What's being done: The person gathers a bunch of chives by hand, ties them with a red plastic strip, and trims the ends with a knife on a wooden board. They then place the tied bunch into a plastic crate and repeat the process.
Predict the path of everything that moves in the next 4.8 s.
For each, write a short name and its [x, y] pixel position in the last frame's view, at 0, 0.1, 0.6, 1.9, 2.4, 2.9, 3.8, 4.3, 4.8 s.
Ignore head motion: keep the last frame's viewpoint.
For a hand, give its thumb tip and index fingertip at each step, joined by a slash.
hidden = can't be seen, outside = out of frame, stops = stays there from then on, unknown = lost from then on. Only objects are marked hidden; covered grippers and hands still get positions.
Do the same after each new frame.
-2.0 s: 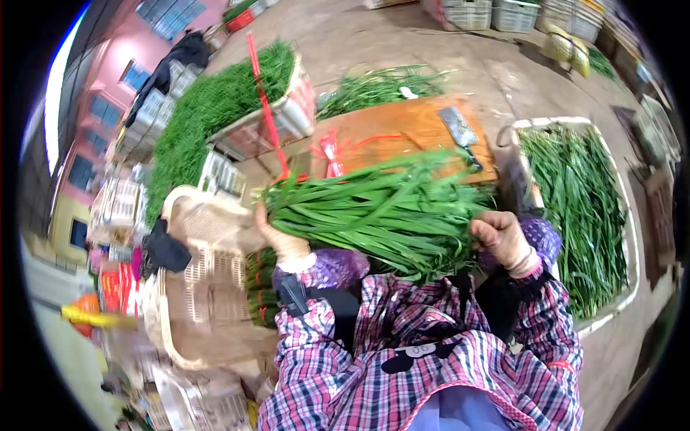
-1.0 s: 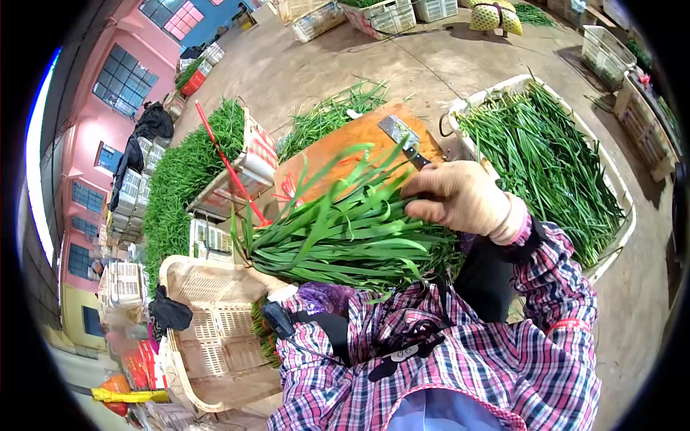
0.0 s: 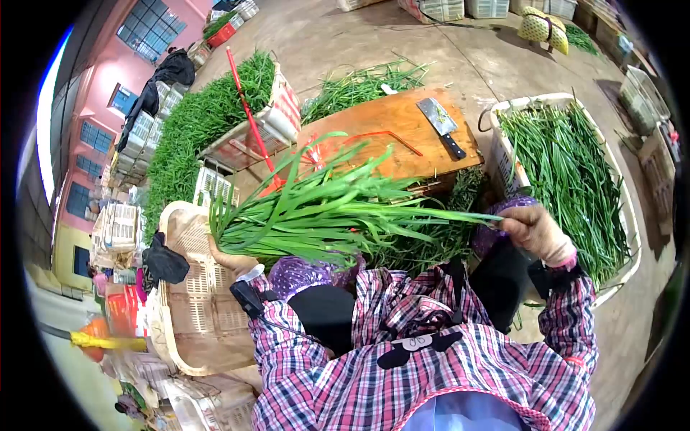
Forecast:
bunch of green chives: [302, 215] [293, 213] [283, 214] [278, 230] [286, 233] [289, 227] [274, 223] [280, 220] [289, 224]
left hand: [209, 232]/[219, 215] [207, 237]/[216, 219] [208, 251]/[215, 232] [207, 261]/[210, 245] [215, 267]/[220, 252] [213, 259]/[215, 241] [223, 267]/[227, 257] [216, 256]/[221, 242] [212, 244]/[220, 230]
right hand: [504, 220]/[501, 223] [530, 209]/[524, 214] [504, 49]/[500, 32] [522, 63]/[513, 72] [350, 58]/[347, 45] [403, 181]/[403, 176] [357, 1]/outside [335, 175]/[330, 161] [351, 229]/[360, 223]

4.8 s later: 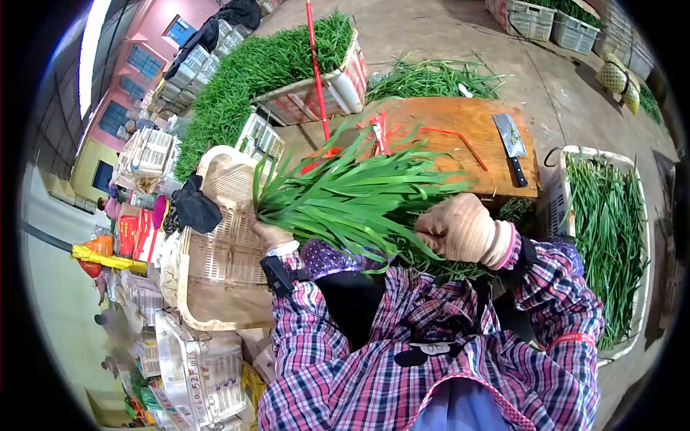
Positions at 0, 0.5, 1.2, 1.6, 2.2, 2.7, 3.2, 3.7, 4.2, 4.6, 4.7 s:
bunch of green chives: [340, 199] [322, 189] [328, 198] [332, 203] [352, 222] [329, 198] [335, 201] [338, 199] [346, 168] [406, 168] [411, 171]
left hand: [252, 200]/[265, 187] [240, 210]/[254, 194] unknown
right hand: [419, 234]/[428, 230] [583, 210]/[580, 224] [486, 30]/[486, 17] [412, 166]/[412, 153] [433, 233]/[437, 230] [622, 207]/[617, 223] [474, 62]/[465, 51] [411, 210]/[404, 197] [429, 269]/[425, 254] [436, 187]/[385, 168] [431, 190]/[384, 173]

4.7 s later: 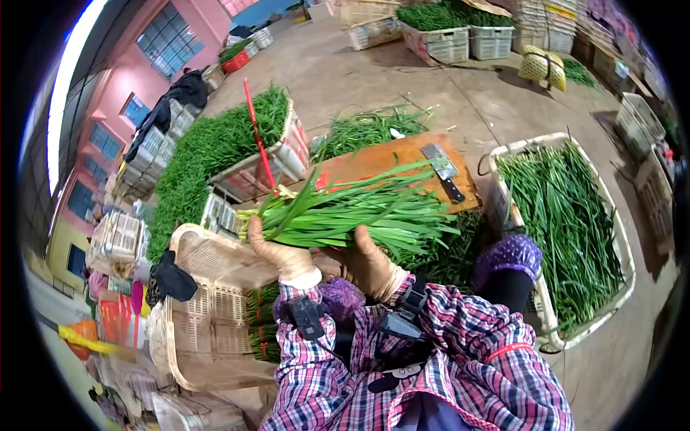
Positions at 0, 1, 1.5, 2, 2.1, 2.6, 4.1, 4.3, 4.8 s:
bunch of green chives: [345, 215] [329, 242] [328, 235] [344, 258] [339, 257] [333, 255] [367, 276] [368, 277] [340, 187]
left hand: [247, 216]/[265, 197] [241, 240]/[259, 225] [245, 242]/[259, 226] [271, 234]/[280, 221] [274, 234]/[284, 220] [279, 233]/[284, 218] [344, 257]/[337, 229] [353, 253]/[343, 219] [272, 163]/[287, 151]
right hand: [362, 226]/[325, 223] [402, 242]/[405, 244] [418, 254]/[416, 254] [392, 223]/[394, 213] [390, 219]/[390, 216] [395, 188]/[394, 184] [338, 227]/[329, 192] [346, 220]/[358, 174] [387, 309]/[379, 275]

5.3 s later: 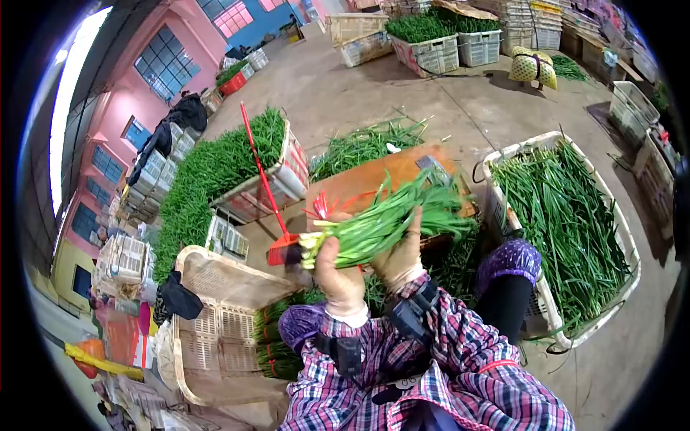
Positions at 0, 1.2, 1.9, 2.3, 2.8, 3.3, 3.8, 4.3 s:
bunch of green chives: [383, 224] [368, 156] [350, 156] [330, 205] [293, 271] [277, 276] [274, 266] [278, 264]
left hand: [328, 238]/[335, 214] [377, 187]/[374, 179] [357, 179]/[351, 163] [347, 206]/[354, 200] [258, 233]/[271, 232] [231, 246]/[246, 247] [235, 238]/[247, 233] [230, 236]/[241, 237]
right hand: [420, 206]/[380, 196] [367, 195]/[365, 182] [364, 193]/[357, 178] [344, 228]/[332, 217] [383, 296]/[383, 296] [433, 281]/[434, 277] [335, 292]/[314, 263] [382, 307]/[370, 298]

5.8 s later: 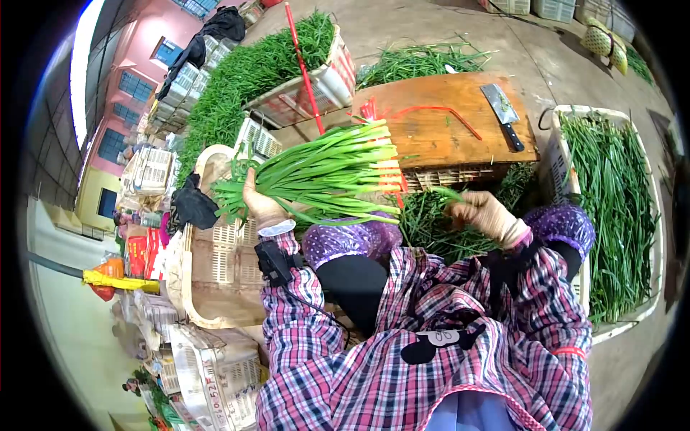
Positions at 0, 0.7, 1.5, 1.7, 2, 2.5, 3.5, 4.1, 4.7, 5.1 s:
bunch of green chives: [307, 175] [324, 179] [328, 180] [320, 179] [331, 179] [334, 179] [335, 182] [334, 193] [335, 188] [338, 196]
left hand: [248, 166]/[267, 157] [265, 175]/[282, 164] [264, 177]/[285, 165] [258, 179]/[278, 169] [268, 181]/[288, 170] [271, 186]/[292, 171] [281, 188]/[298, 177] [276, 192]/[288, 182] [287, 190]/[303, 175] [285, 193]/[298, 179]
right hand: [455, 205]/[451, 202] [432, 191]/[431, 196] [419, 212]/[410, 214] [462, 224]/[459, 223] [409, 200]/[403, 190] [462, 172]/[449, 176] [432, 209]/[432, 205] [392, 187]/[388, 177] [418, 188]/[410, 189] [460, 194]/[455, 180]

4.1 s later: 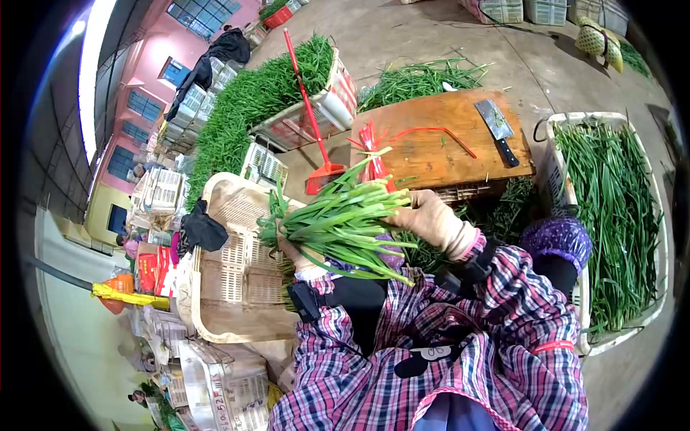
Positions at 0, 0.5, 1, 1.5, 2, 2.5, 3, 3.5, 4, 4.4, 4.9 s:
bunch of green chives: [334, 219] [336, 214] [339, 221] [338, 223] [328, 216] [330, 219] [328, 218] [327, 225] [323, 225] [300, 225] [289, 230]
left hand: [280, 219]/[292, 210] [291, 217]/[305, 202] [289, 219]/[301, 206] [284, 223]/[298, 211] [275, 221]/[289, 206] [275, 222]/[289, 209] [263, 216]/[279, 207] [274, 205]/[295, 204] [254, 215]/[268, 205] [231, 218]/[246, 208] [238, 217]/[252, 215]
right hand: [383, 215]/[381, 205] [405, 216]/[398, 217] [449, 218]/[446, 204] [390, 216]/[387, 217] [432, 239]/[421, 209] [404, 195]/[391, 192] [399, 210]/[395, 190] [393, 228]/[394, 204] [410, 223]/[405, 204] [465, 217]/[467, 213] [381, 235]/[386, 236]

